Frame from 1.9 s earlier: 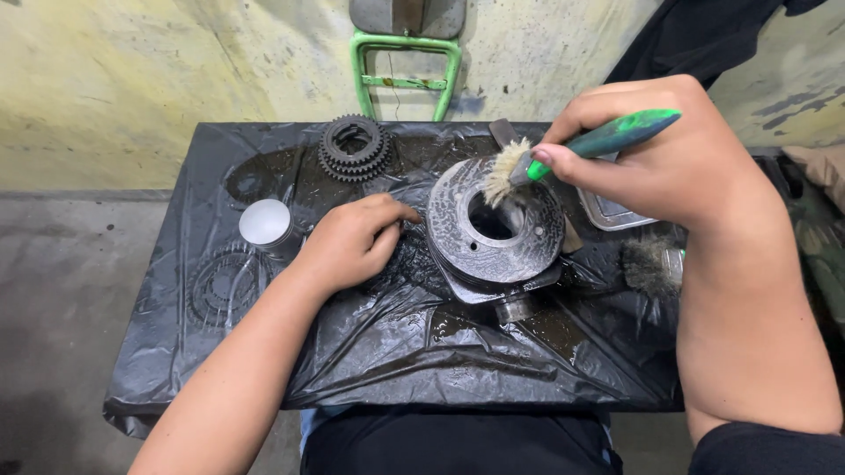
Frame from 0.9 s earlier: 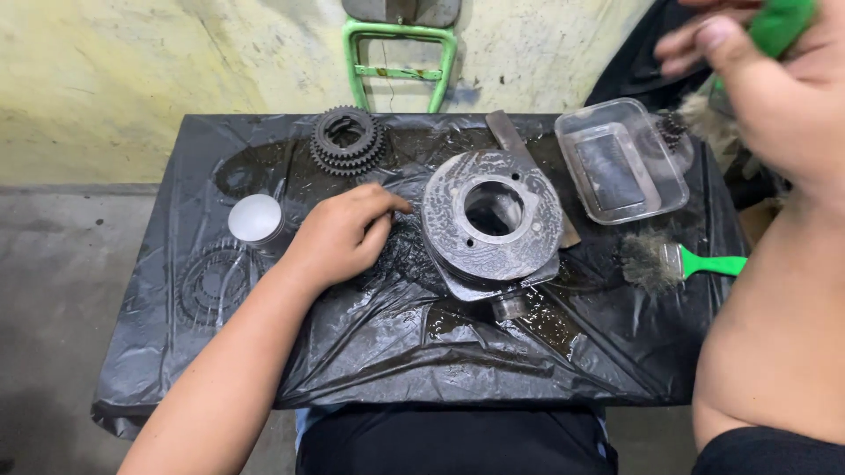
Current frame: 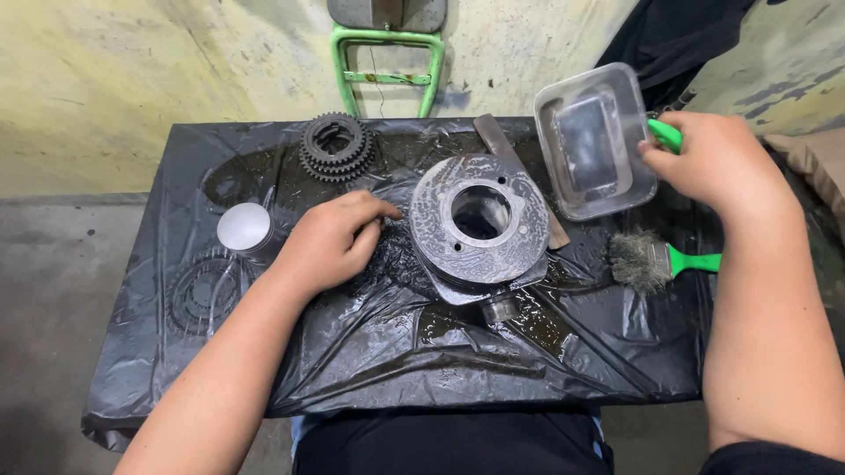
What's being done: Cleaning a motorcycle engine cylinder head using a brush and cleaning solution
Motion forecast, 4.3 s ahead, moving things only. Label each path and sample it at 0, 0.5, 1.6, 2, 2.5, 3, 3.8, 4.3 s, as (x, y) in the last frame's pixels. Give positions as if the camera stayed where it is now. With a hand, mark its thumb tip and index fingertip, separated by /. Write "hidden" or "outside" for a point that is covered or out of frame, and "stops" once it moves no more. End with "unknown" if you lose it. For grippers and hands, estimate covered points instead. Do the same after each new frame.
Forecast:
green-handled brush with pale bristles: (668, 136) (682, 142) (713, 153) (751, 134) (710, 167) (653, 163) (639, 156) (644, 150)
clear plastic container: (595, 141) (625, 134) (660, 142) stops
right hand: (648, 149)/(660, 154) (666, 164)/(679, 173) (672, 168)/(717, 182) (706, 136)/(760, 160) (764, 103)/(710, 134) (646, 150)/(660, 147) (628, 151)/(644, 148) (640, 137)/(648, 140)

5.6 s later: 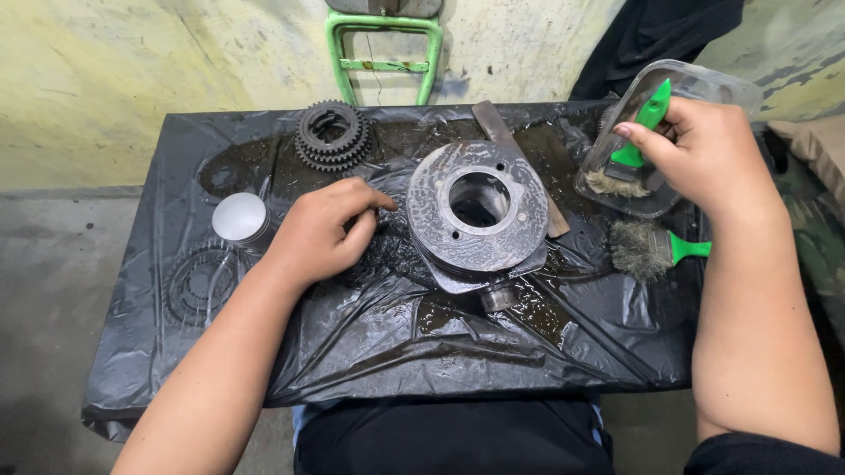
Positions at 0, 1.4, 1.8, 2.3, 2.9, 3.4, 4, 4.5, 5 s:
green-handled brush with pale bristles: (638, 139) (620, 161) (619, 153) (577, 140) (575, 133) (488, 169) (573, 148) (604, 150) (600, 126)
right hand: (626, 132)/(645, 140) (604, 154)/(617, 157) (602, 142)/(612, 145) (564, 134)/(576, 139) (558, 115)/(572, 125) (470, 169)/(477, 174) (560, 124)/(570, 147) (601, 119)/(600, 142) (608, 96)/(603, 115)

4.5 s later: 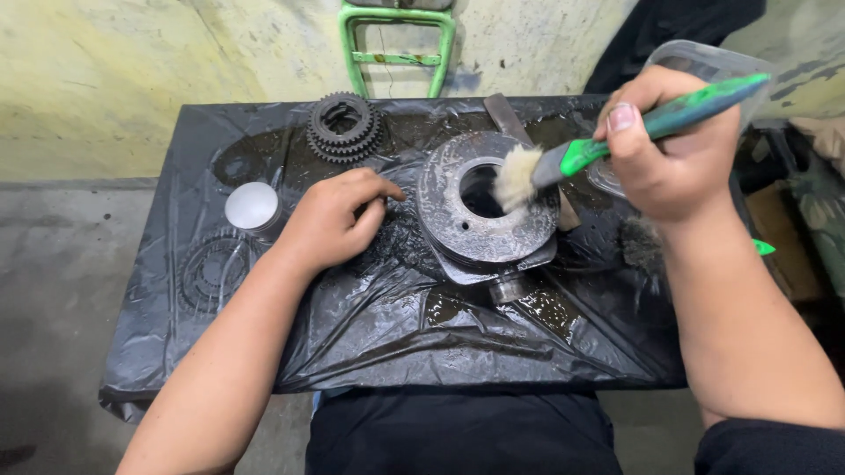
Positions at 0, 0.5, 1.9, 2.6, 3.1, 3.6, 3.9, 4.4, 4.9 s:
green-handled brush with pale bristles: (614, 140) (610, 116) (568, 122) (610, 126) (589, 126) (602, 130) (568, 135) (575, 129) (565, 143)
right hand: (611, 108)/(611, 132) (619, 85)/(614, 105) (579, 97)/(572, 115) (626, 81)/(608, 114) (603, 88)/(579, 117) (612, 94)/(590, 122) (586, 105)/(561, 127) (596, 94)/(575, 127) (576, 115)/(560, 139)

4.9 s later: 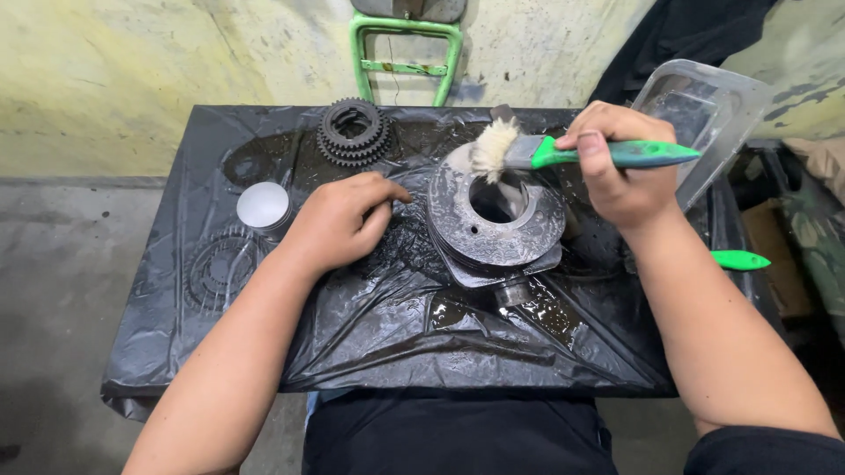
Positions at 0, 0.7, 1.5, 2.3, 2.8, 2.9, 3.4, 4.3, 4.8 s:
green-handled brush with pale bristles: (574, 153) (632, 148) (572, 158) (633, 149) (615, 142) (586, 143) (578, 150) (594, 152) (634, 124)
right hand: (586, 127)/(569, 150) (641, 105)/(614, 140) (582, 132)/(556, 153) (644, 107)/(611, 144) (631, 102)/(600, 133) (598, 113)/(572, 135) (596, 123)/(571, 142) (614, 114)/(586, 140) (666, 71)/(632, 118)

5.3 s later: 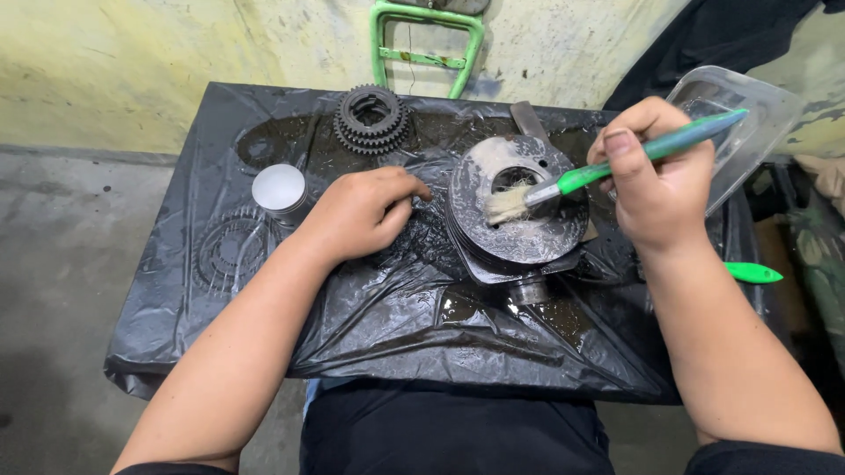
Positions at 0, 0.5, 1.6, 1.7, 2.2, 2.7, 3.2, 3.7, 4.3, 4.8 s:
green-handled brush with pale bristles: (601, 170) (564, 169) (570, 140) (570, 137) (556, 168) (608, 137) (716, 139) (664, 148) (671, 143) (679, 142)
right hand: (614, 130)/(612, 143) (549, 141)/(570, 169) (573, 111)/(580, 141) (576, 114)/(579, 141) (564, 143)/(564, 165) (622, 98)/(605, 125) (715, 82)/(717, 109) (646, 121)/(692, 156) (659, 113)/(675, 134) (664, 108)/(685, 134)

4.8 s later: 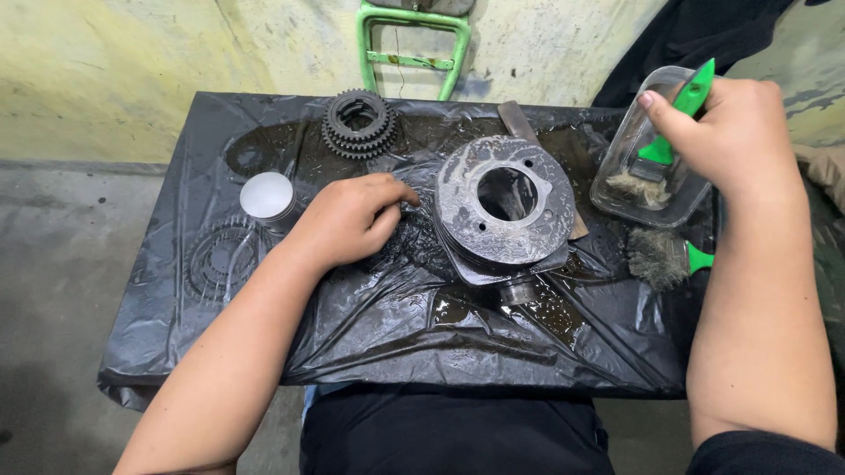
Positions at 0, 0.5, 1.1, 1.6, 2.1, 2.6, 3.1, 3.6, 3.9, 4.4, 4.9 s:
green-handled brush with pale bristles: (667, 136) (661, 137) (644, 143) (643, 138) (694, 113) (701, 105) (651, 143) (663, 134) (676, 123) (672, 101) (669, 154)
clear plastic container: (668, 146) (668, 146) (668, 146) (668, 146) (668, 146) (668, 146) (668, 146) (649, 144) (635, 142) (623, 148) (623, 148)
right hand: (650, 102)/(672, 128) (642, 103)/(666, 133) (617, 110)/(667, 145) (622, 104)/(654, 136) (745, 36)/(700, 93) (767, 36)/(717, 85) (640, 102)/(680, 137) (663, 83)/(663, 117) (679, 70)/(688, 107) (708, 50)/(688, 86) (684, 137)/(657, 142)

